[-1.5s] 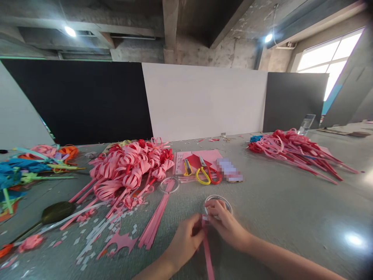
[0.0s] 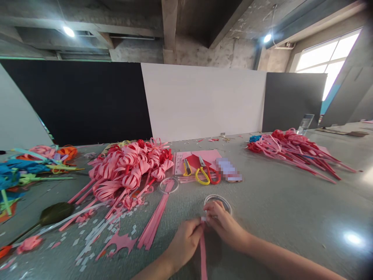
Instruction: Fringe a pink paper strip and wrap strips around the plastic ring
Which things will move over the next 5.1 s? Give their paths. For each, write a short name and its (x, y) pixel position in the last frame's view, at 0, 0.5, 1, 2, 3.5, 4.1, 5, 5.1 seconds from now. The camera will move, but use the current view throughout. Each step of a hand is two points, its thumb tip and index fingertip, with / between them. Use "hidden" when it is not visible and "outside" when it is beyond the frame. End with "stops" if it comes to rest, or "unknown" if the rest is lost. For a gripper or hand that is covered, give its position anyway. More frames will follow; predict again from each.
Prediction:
left hand: (206, 223)/(211, 234) (205, 223)/(208, 237) (205, 224)/(208, 238) (200, 218)/(199, 228) (205, 223)/(201, 231) (196, 213)/(194, 222) (203, 216)/(201, 226) (203, 217)/(201, 226)
right hand: (209, 217)/(205, 213) (209, 216)/(204, 215) (207, 217)/(204, 222) (208, 218)/(204, 218) (210, 225)/(208, 232) (214, 218)/(213, 224) (216, 212)/(203, 197) (215, 212)/(205, 193)

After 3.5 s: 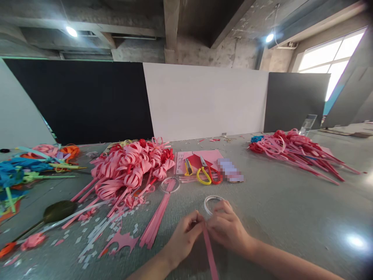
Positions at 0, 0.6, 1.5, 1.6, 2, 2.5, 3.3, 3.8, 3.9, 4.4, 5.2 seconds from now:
white tape roll: (217, 206) (217, 207) (220, 203) (220, 204) (216, 200) (216, 206) (218, 244) stops
pink paper strip: (209, 250) (205, 249) (207, 252) (206, 252) (207, 252) hidden hidden hidden hidden (193, 192) (204, 197)
left hand: (207, 223)/(202, 231) (198, 212)/(195, 221) (205, 216)/(202, 225) (205, 216)/(202, 226) (204, 217)/(203, 226) (196, 201)/(197, 209) (180, 184)/(178, 184) (184, 185)/(181, 187) (173, 177)/(170, 178) (167, 178)/(166, 180) (177, 198)/(179, 200)
right hand: (212, 225)/(210, 232) (215, 218)/(215, 224) (218, 212)/(204, 196) (217, 212)/(206, 193) (219, 211)/(213, 213) (215, 217)/(211, 220) (199, 266)/(187, 236) (204, 233)/(205, 225) (207, 228)/(206, 224) (220, 201)/(212, 205) (227, 190)/(227, 191)

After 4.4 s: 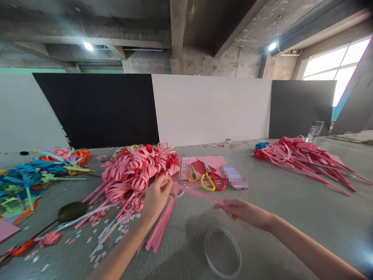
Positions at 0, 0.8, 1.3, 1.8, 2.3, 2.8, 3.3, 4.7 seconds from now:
pink paper strip: (201, 194) (208, 202) (209, 200) (207, 199) (208, 193) (203, 193) (195, 191) (195, 191)
left hand: (173, 182)/(172, 184) (182, 203)/(184, 205) (194, 215)/(200, 206) (202, 214)/(203, 206) (203, 204)/(204, 197) (202, 204)/(203, 198) (204, 204)/(203, 198) (170, 212)/(168, 210)
right hand: (224, 206)/(217, 211) (231, 197)/(231, 197) (232, 199)/(223, 192) (227, 200)/(219, 196) (226, 200)/(222, 193) (217, 188)/(215, 184) (225, 188)/(218, 185) (210, 192)/(203, 183)

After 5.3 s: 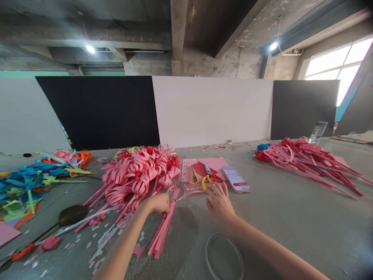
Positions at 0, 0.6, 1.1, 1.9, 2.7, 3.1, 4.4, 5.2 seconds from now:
white tape roll: (224, 257) (224, 257) (224, 257) (224, 257) (224, 257) (224, 257) (226, 263) (224, 209)
pink paper strip: hidden hidden (171, 218) (178, 216) (178, 218) (178, 218) (204, 255) (216, 252)
left hand: (172, 211)/(171, 210) (175, 208)/(173, 207) (177, 205)/(177, 208) (173, 204)/(174, 201) (173, 203)/(175, 201) (177, 201)/(174, 201) (203, 224)/(198, 217) (210, 227)/(205, 215)
right hand: (210, 198)/(203, 189) (209, 199)/(202, 192) (194, 220)/(185, 213) (186, 240)/(174, 222) (186, 240)/(176, 232) (185, 244)/(177, 241) (218, 261)/(217, 251) (219, 222)/(213, 218)

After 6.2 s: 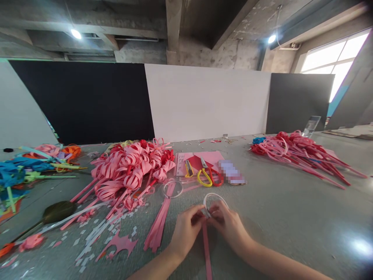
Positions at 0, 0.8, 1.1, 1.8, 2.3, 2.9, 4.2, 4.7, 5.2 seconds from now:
white tape roll: (216, 205) (220, 200) (223, 204) (225, 202) (223, 203) (223, 203) (223, 205) (222, 207) (221, 209)
left hand: (204, 218)/(209, 209) (204, 216)/(201, 211) (204, 218)/(202, 212) (204, 219)/(203, 214) (206, 219)/(203, 215) (204, 220)/(204, 215) (203, 221)/(209, 228) (206, 219)/(205, 226) (198, 207)/(197, 216)
right hand: (210, 218)/(212, 215) (217, 205)/(213, 209) (215, 214)/(208, 212) (211, 212)/(208, 216) (212, 214)/(208, 207) (211, 214)/(208, 209) (212, 221)/(210, 225) (210, 222)/(211, 227) (212, 225)/(209, 224)

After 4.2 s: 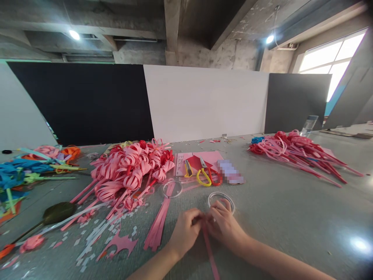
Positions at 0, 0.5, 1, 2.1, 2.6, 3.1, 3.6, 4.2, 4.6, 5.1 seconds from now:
pink paper strip: (209, 249) (207, 248) (204, 244) (196, 213) (211, 245) (211, 233) (207, 242) (203, 247) stops
left hand: (203, 220)/(208, 227) (205, 218)/(205, 225) (197, 207)/(197, 216) (187, 205)/(190, 210) (209, 236)/(215, 236) (197, 203)/(197, 204) (200, 206)/(200, 210) (206, 218)/(207, 221) stops
right hand: (211, 220)/(209, 224) (209, 221)/(210, 226) (211, 224)/(208, 223) (218, 201)/(218, 205) (213, 207)/(216, 205) (210, 216)/(212, 211) (210, 212)/(209, 215) (212, 212)/(207, 208) stops

